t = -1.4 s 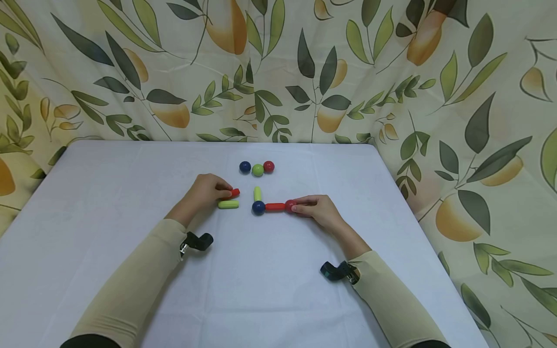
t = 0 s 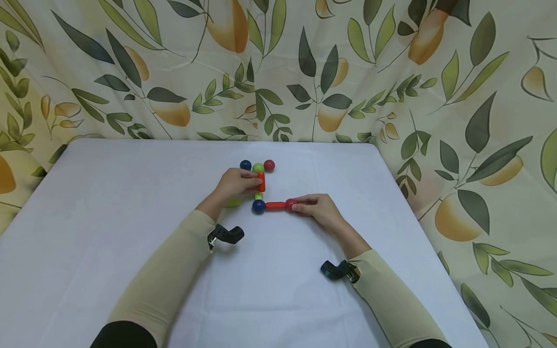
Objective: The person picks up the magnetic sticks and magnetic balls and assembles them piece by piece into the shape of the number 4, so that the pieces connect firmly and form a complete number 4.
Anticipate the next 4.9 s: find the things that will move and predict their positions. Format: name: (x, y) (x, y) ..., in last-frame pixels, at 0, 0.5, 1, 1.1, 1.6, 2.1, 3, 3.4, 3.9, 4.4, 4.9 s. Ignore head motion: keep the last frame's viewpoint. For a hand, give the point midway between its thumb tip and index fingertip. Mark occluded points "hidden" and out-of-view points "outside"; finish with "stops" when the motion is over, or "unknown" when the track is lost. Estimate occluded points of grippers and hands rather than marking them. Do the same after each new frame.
red magnetic stick: (262, 182) (277, 184) (286, 187) stops
left hand: (270, 179) (286, 183) (295, 185) (296, 186) (299, 188) (298, 187) (283, 176) (262, 152) (249, 157) (255, 164) (254, 165)

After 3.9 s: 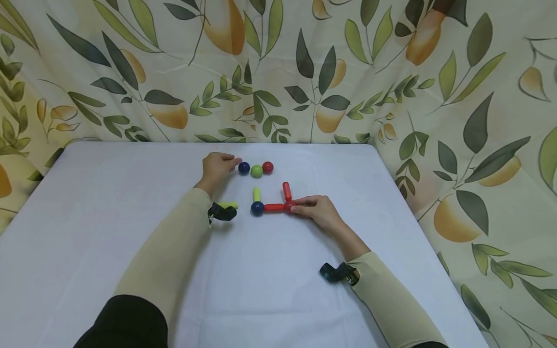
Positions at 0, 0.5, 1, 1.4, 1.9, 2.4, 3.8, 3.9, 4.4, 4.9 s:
blue magnetic ball: (244, 168) (243, 168) (243, 168) (244, 171) (247, 177) (250, 179) (258, 183) (259, 183) (267, 179) (280, 177)
left hand: (247, 158) (253, 166) (252, 167) (253, 170) (256, 176) (259, 179) (267, 183) (268, 183) (276, 179) (289, 175)

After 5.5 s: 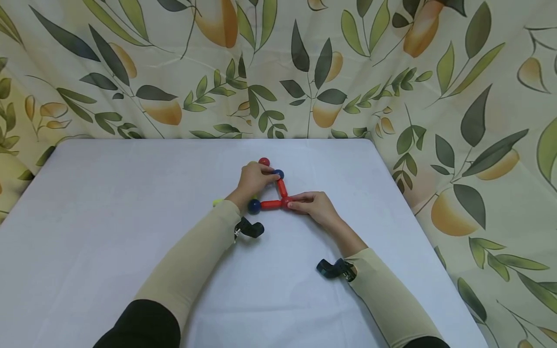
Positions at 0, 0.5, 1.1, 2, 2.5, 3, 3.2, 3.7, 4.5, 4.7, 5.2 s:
green magnetic ball: (252, 166) (252, 166) (252, 166) (253, 173) stops
left hand: (287, 174) (286, 175) (259, 158) (262, 173) (261, 177) (260, 178) (258, 179) (260, 190) (264, 195) (264, 194) (262, 190)

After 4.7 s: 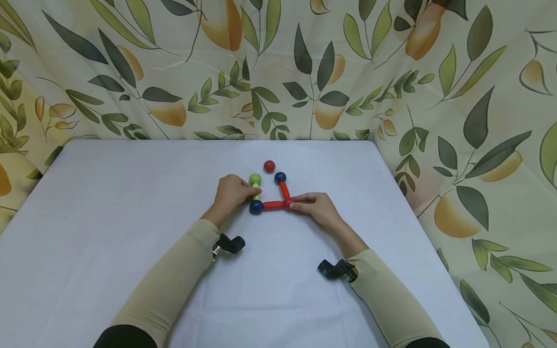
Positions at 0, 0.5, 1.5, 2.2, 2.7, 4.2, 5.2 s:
green magnetic stick: (230, 203) (230, 203) (230, 203) (230, 203) (228, 203) (231, 213) (265, 222)
left hand: (266, 195) (264, 191) (261, 186) (243, 193) (238, 204) (242, 213) (275, 222)

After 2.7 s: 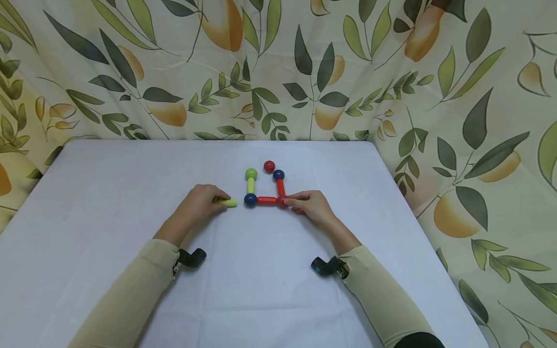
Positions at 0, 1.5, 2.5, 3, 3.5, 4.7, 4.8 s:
green magnetic stick: (228, 203) (232, 213) (265, 222) (280, 219) (284, 217) stops
left hand: (238, 204) (242, 213) (275, 222) (290, 219) stops

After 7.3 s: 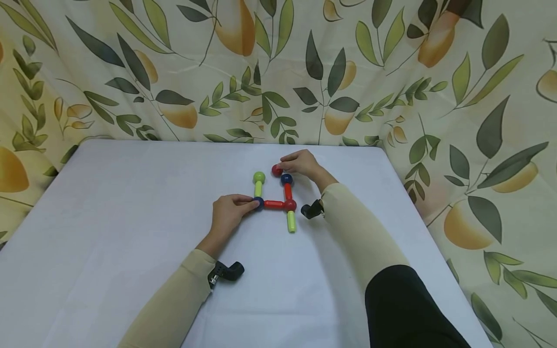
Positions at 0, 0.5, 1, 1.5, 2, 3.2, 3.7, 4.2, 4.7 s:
red magnetic ball: (277, 170) (274, 171) (273, 170) (280, 169) (292, 169) (309, 192) (310, 211) (307, 224) (298, 236)
right hand: (290, 162) (286, 165) (284, 167) (291, 166) (303, 167) (320, 190) (321, 207) (318, 222) (309, 233)

